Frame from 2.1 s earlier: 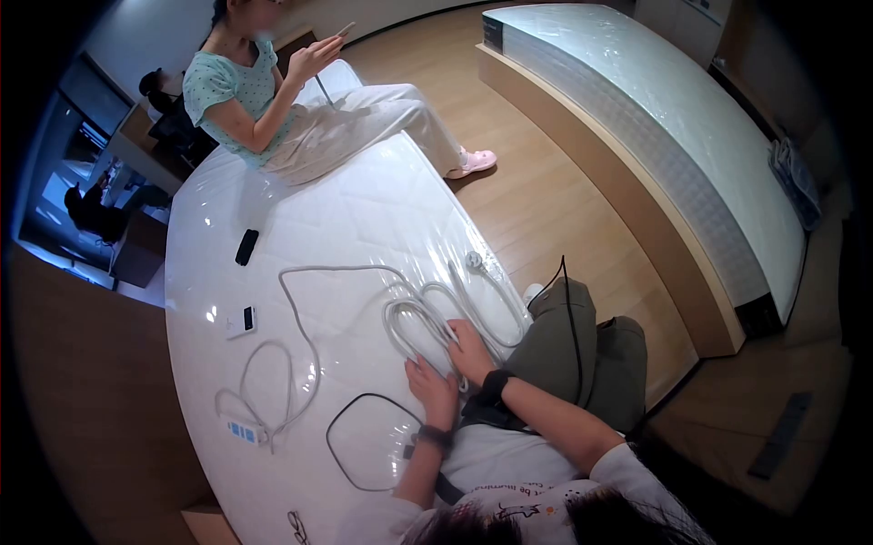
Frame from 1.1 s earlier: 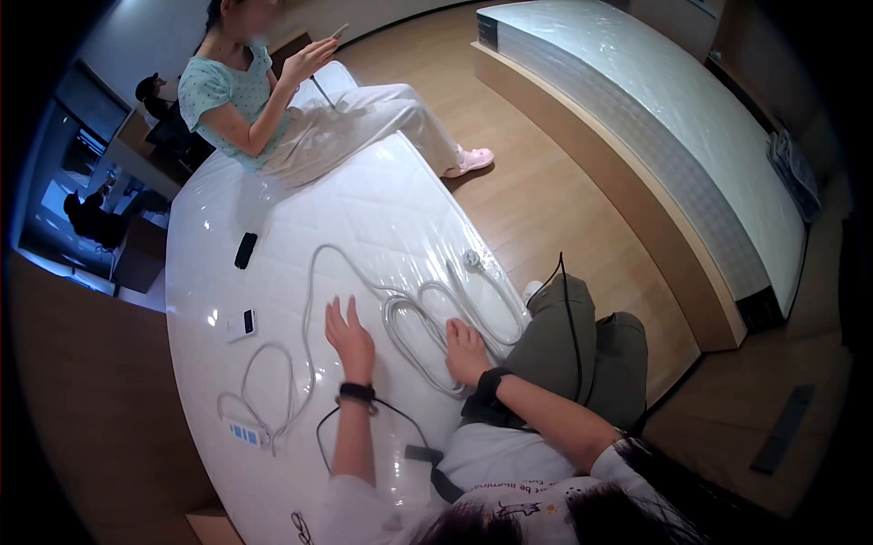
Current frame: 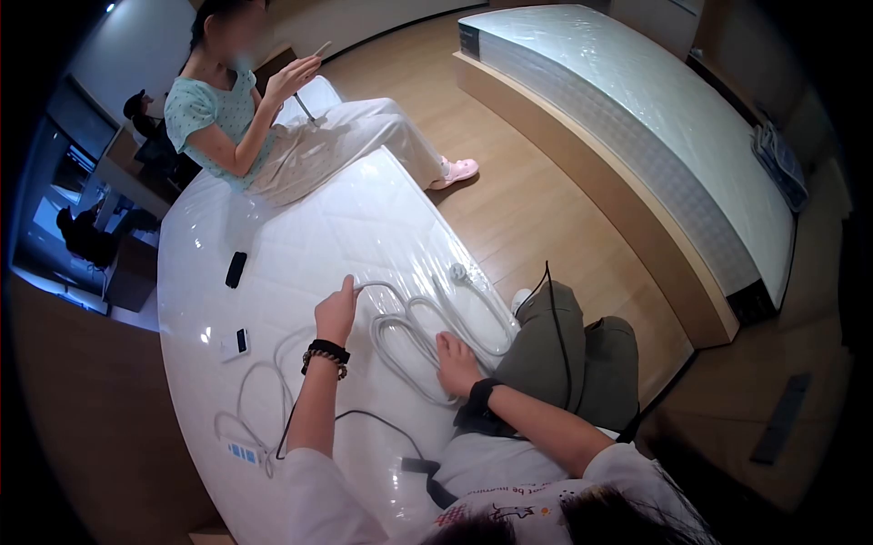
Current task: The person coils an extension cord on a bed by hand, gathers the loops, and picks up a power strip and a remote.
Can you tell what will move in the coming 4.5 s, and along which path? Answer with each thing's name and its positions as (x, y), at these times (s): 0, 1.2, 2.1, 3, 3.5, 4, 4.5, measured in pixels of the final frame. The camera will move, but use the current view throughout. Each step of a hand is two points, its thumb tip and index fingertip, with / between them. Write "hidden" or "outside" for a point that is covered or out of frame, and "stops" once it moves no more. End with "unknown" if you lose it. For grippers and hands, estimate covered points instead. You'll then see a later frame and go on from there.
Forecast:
left hand: (357, 291)/(348, 284) (405, 390)/(377, 382) (428, 393)/(397, 378) (411, 391)/(386, 368) (399, 395)/(371, 379) (345, 390)/(331, 394) (331, 365)/(324, 369)
right hand: (444, 366)/(441, 335) (443, 369)/(440, 336) (438, 367)/(439, 335) (433, 373)/(446, 334) (435, 372)/(447, 332) (418, 410)/(405, 400) (419, 400)/(407, 397)

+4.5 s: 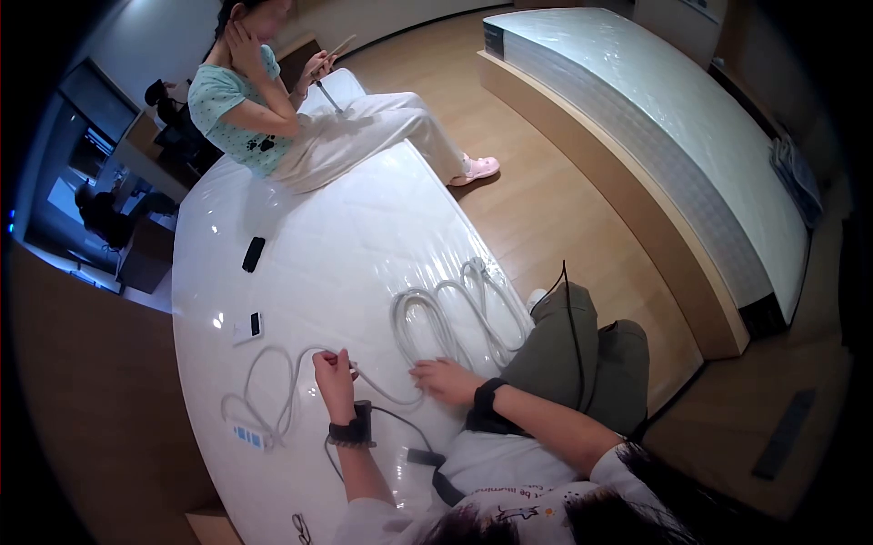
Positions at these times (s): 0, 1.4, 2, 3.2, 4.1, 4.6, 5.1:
left hand: (345, 350)/(338, 355) (397, 324)/(390, 314) (349, 357)/(347, 346) (409, 369)/(401, 357) (417, 369)/(403, 359) (397, 395)/(387, 391) (382, 388)/(367, 375)
right hand: (430, 391)/(418, 387) (453, 353)/(452, 328) (453, 353)/(453, 329) (455, 349)/(453, 328) (419, 390)/(410, 369) (427, 401)/(408, 369) (423, 383)/(405, 362)

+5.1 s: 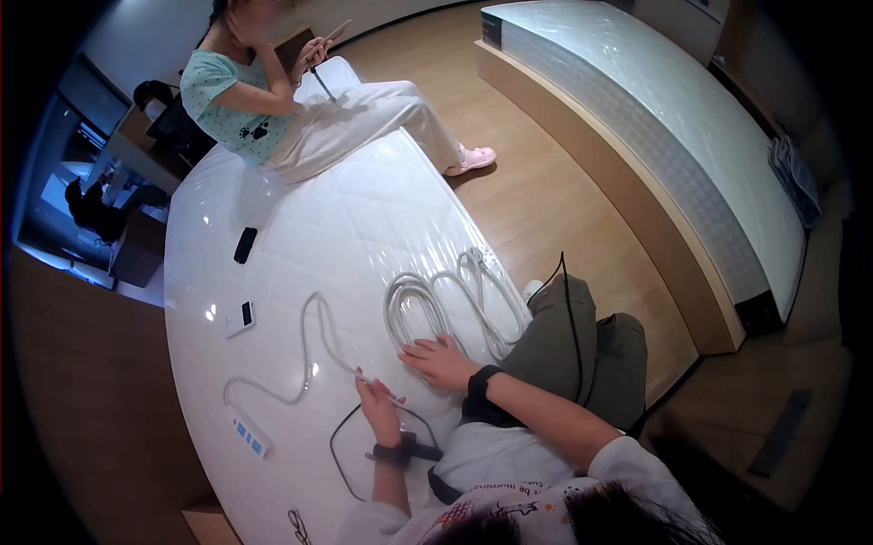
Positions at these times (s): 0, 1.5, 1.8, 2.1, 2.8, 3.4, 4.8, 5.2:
left hand: (378, 382)/(361, 369) (431, 319)/(427, 313) (428, 340)/(426, 332) (431, 336)/(418, 323) (446, 361)/(422, 334) (455, 355)/(441, 329) (401, 352)/(409, 358) (430, 370)/(419, 364)
right hand: (419, 376)/(401, 355) (442, 344)/(439, 325) (436, 346)/(432, 327) (437, 340)/(434, 321) (444, 339)/(435, 316) (478, 320)/(483, 304) (444, 321)/(439, 322) (444, 320)/(442, 324)

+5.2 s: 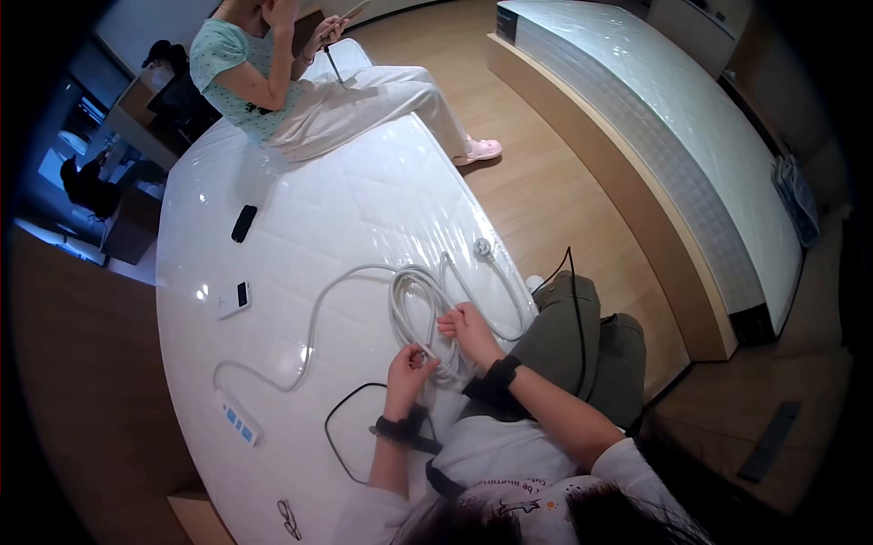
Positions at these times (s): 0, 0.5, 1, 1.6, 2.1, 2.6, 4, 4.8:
left hand: (435, 360)/(424, 354) (419, 352)/(417, 351) (423, 350)/(406, 335) (391, 337)/(402, 331) (431, 340)/(415, 327) (444, 336)/(419, 312) (427, 324)/(395, 304) (456, 339)/(419, 314)
right hand: (452, 310)/(449, 314) (450, 308)/(443, 320) (451, 318)/(451, 322) (407, 381)/(396, 349) (462, 321)/(462, 314) (485, 308)/(481, 305) (504, 300)/(513, 278) (515, 259)/(507, 263)

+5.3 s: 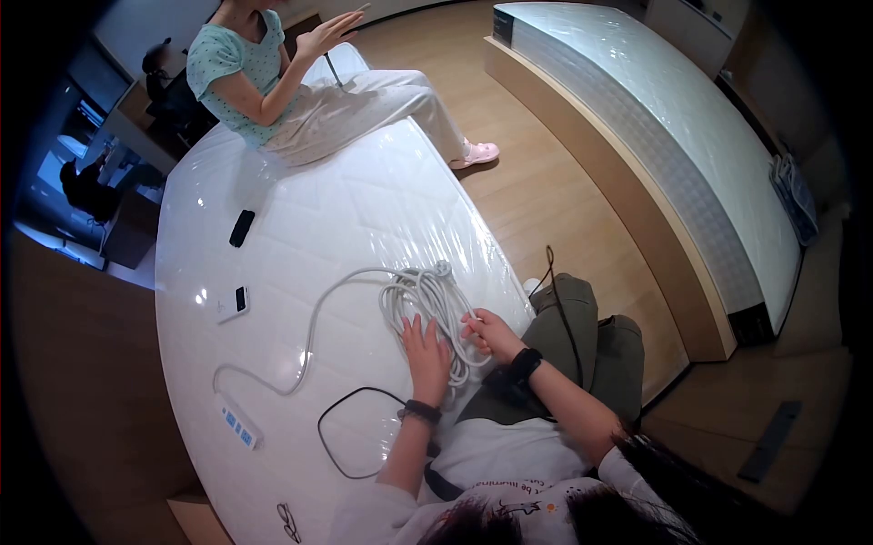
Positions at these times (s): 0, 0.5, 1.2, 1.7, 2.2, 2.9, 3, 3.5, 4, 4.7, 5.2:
left hand: (444, 342)/(434, 322) (457, 326)/(444, 323) (418, 334)/(422, 329) (406, 347)/(397, 322) (425, 341)/(404, 315) (422, 349)/(413, 320) (398, 334)/(391, 308) (330, 332)/(314, 313) (352, 347)/(338, 337) (441, 386)/(418, 370) (453, 390)/(420, 367)
right hand: (469, 318)/(464, 322) (469, 320)/(465, 322) (432, 343)/(442, 331) (459, 337)/(451, 323) (452, 328)/(457, 319) (428, 354)/(427, 323) (425, 357)/(426, 323) (417, 367)/(430, 325) (419, 367)/(429, 325) (425, 364)/(428, 324) (422, 357)/(426, 325)

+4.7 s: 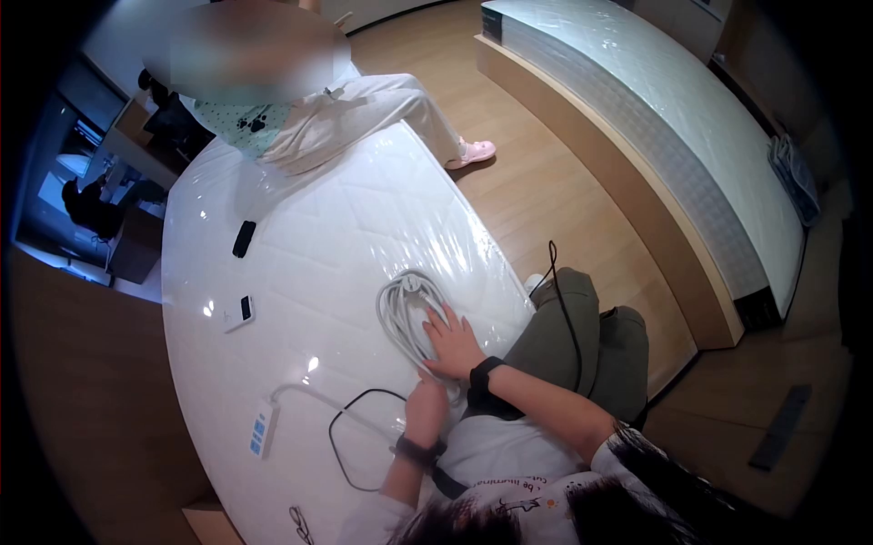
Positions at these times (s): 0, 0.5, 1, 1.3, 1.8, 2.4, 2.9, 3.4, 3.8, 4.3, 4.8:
white extension cord with power strip: (413, 323) (413, 323) (414, 323) (414, 323) (413, 323) (425, 323) (434, 328) (434, 329) (430, 327) (422, 328) (422, 328)
left hand: (443, 385)/(420, 370) (455, 388)/(422, 367) (352, 406)/(328, 405) (346, 405)/(326, 405) (336, 376)/(314, 366) (400, 284)/(391, 272) (415, 283)/(405, 272) (412, 285)/(404, 274) (411, 321)/(393, 301) (428, 366)/(409, 361) (419, 367)/(402, 360)

